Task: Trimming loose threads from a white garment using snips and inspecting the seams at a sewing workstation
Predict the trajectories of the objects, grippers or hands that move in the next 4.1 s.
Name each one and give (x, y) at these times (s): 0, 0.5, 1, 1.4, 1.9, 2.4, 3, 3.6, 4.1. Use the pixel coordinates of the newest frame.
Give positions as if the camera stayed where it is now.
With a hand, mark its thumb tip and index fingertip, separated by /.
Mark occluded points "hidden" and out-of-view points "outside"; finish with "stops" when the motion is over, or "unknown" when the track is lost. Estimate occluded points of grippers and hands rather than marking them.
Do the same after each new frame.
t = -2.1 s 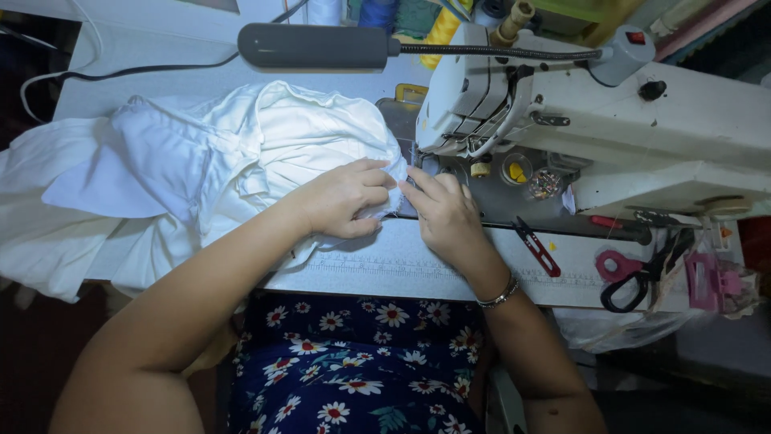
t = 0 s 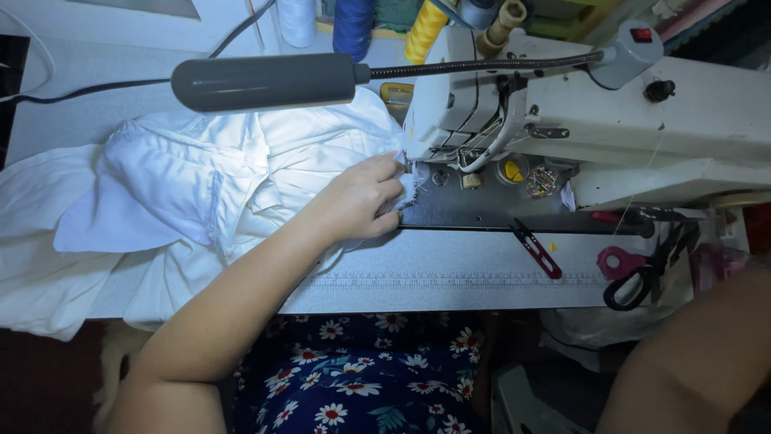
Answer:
white garment: (223, 199) (224, 192) (225, 189) (220, 186) (222, 185) (256, 163) (234, 183) stops
left hand: (399, 213)/(391, 198) (401, 212)/(393, 197) (398, 211)/(396, 191) (400, 213)/(406, 182) (401, 216)/(405, 184) (403, 216)/(409, 183) (407, 214)/(412, 186) (405, 214)/(409, 178) (407, 217)/(410, 179)

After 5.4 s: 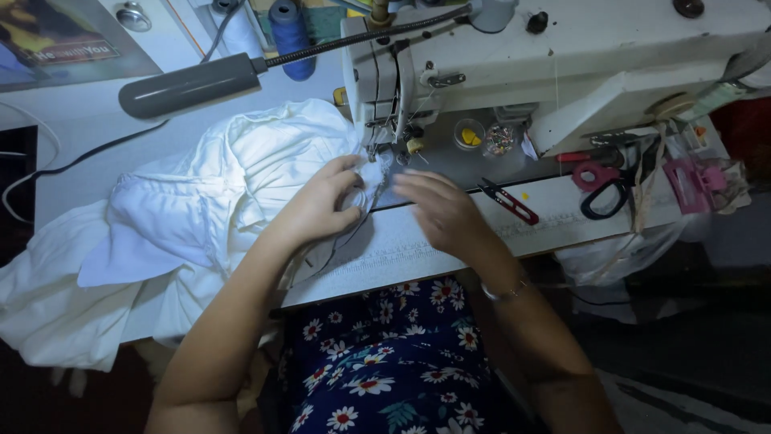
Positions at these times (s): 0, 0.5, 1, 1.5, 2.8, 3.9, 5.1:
left hand: (359, 214)/(362, 188) (344, 206)/(346, 193) (352, 207)/(355, 185) (360, 221)/(365, 202) (331, 189)/(339, 182) (359, 199)/(363, 197) (353, 196)/(362, 196)
right hand: (414, 206)/(398, 190) (375, 197)/(368, 189) (372, 198)/(374, 190) (384, 205)/(379, 201) (380, 191)/(381, 194) (397, 191)/(396, 193) (384, 185)/(381, 190)

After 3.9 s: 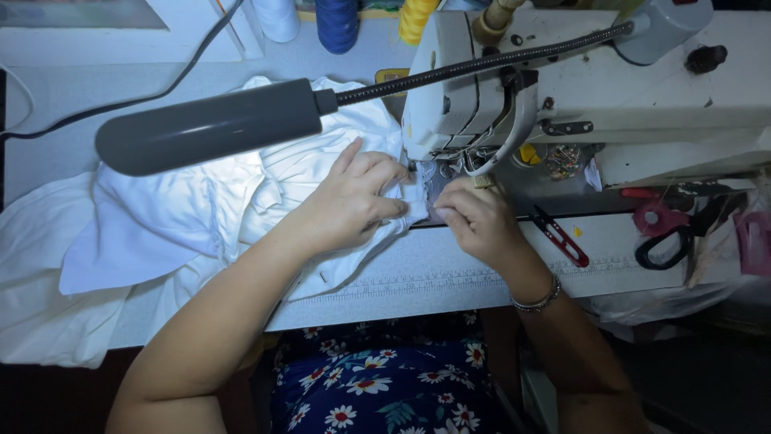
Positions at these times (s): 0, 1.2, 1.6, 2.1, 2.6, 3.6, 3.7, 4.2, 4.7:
white garment: (217, 211) (229, 216) (228, 210) (231, 212) (232, 212) (226, 204) stops
left hand: (394, 214)/(399, 213) (386, 209)/(397, 212) (396, 212)/(397, 214) (400, 211)/(403, 207) (400, 211)/(407, 206) (400, 194)/(400, 191) stops
right hand: (438, 209)/(436, 211) (424, 199)/(419, 204) (431, 205)/(430, 212) (437, 214)/(428, 217) (438, 215)/(423, 215) (446, 207)/(426, 193) (445, 206)/(425, 193) (442, 202)/(423, 196) (439, 202)/(422, 194)

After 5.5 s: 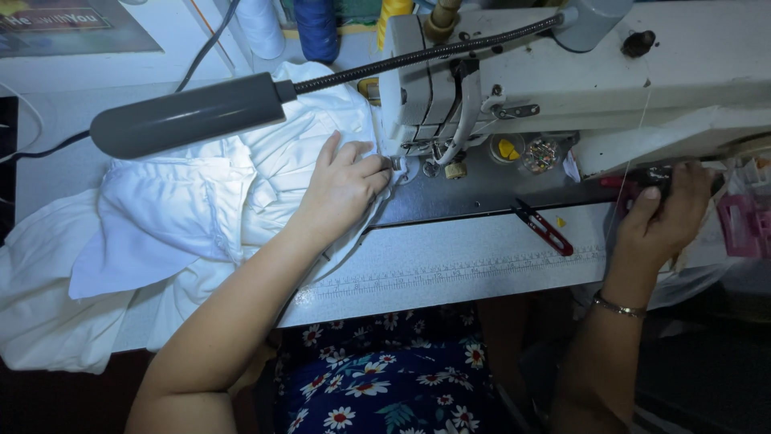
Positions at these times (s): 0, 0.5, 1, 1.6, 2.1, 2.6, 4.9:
white garment: (217, 211) (217, 213) (221, 214) (218, 212) (223, 215) (222, 212) (202, 231)
left hand: (379, 177)/(386, 177) (383, 180)/(386, 178) (385, 191)/(390, 189) (382, 183)/(388, 178) (382, 171)/(380, 177) (384, 176)/(384, 179) (341, 218)/(365, 200)
right hand: (657, 190)/(678, 166) (657, 187)/(647, 183) (661, 189)/(664, 175) (660, 191)/(670, 173) (662, 194)/(669, 176) (659, 187)/(661, 175) unknown

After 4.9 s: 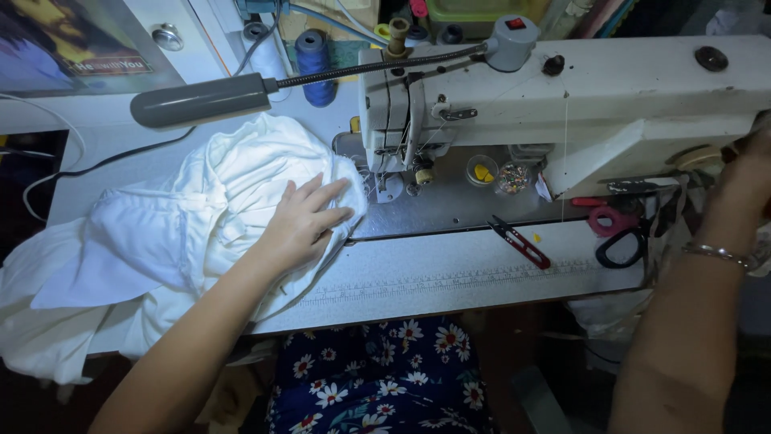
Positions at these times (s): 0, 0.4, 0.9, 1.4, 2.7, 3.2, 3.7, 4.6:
white garment: (205, 235) (192, 247) (187, 241) (185, 239) (177, 245) (179, 244) (179, 244) (173, 245)
red thread snips: (520, 244) (520, 244) (494, 225) (382, 229) (402, 208) (415, 215) (367, 202) (338, 188)
left hand: (329, 231)/(350, 214) (329, 215)/(356, 199) (356, 229)/(360, 205) (346, 240)/(358, 215) (339, 198)/(336, 170) (331, 183)/(333, 192) (323, 177)/(325, 182) (320, 173)/(322, 181)

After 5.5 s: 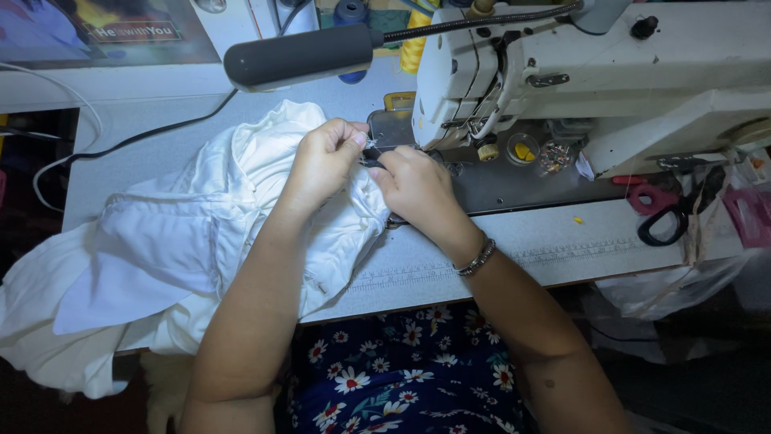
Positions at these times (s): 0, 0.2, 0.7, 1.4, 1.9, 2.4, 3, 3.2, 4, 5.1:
red thread snips: (376, 158) (387, 168) (455, 198) (405, 181) (395, 182) (385, 180) (484, 216) (532, 229) stops
left hand: (361, 134)/(362, 146) (355, 126)/(357, 135) (392, 163)/(387, 163) (362, 165)/(359, 173) (344, 170)/(344, 180) (340, 170)/(344, 181) (390, 167)/(391, 169) (451, 202)/(449, 201) (381, 287)/(388, 257) (368, 258)/(347, 226)
right hand: (377, 170)/(380, 166) (389, 175)/(390, 174) (447, 205)/(448, 186) (406, 190)/(406, 176) (393, 191)/(394, 178) (385, 185)/(384, 177) (482, 224)/(482, 200) (482, 232)/(470, 200) (753, 292)/(743, 295) (581, 223)/(576, 217)

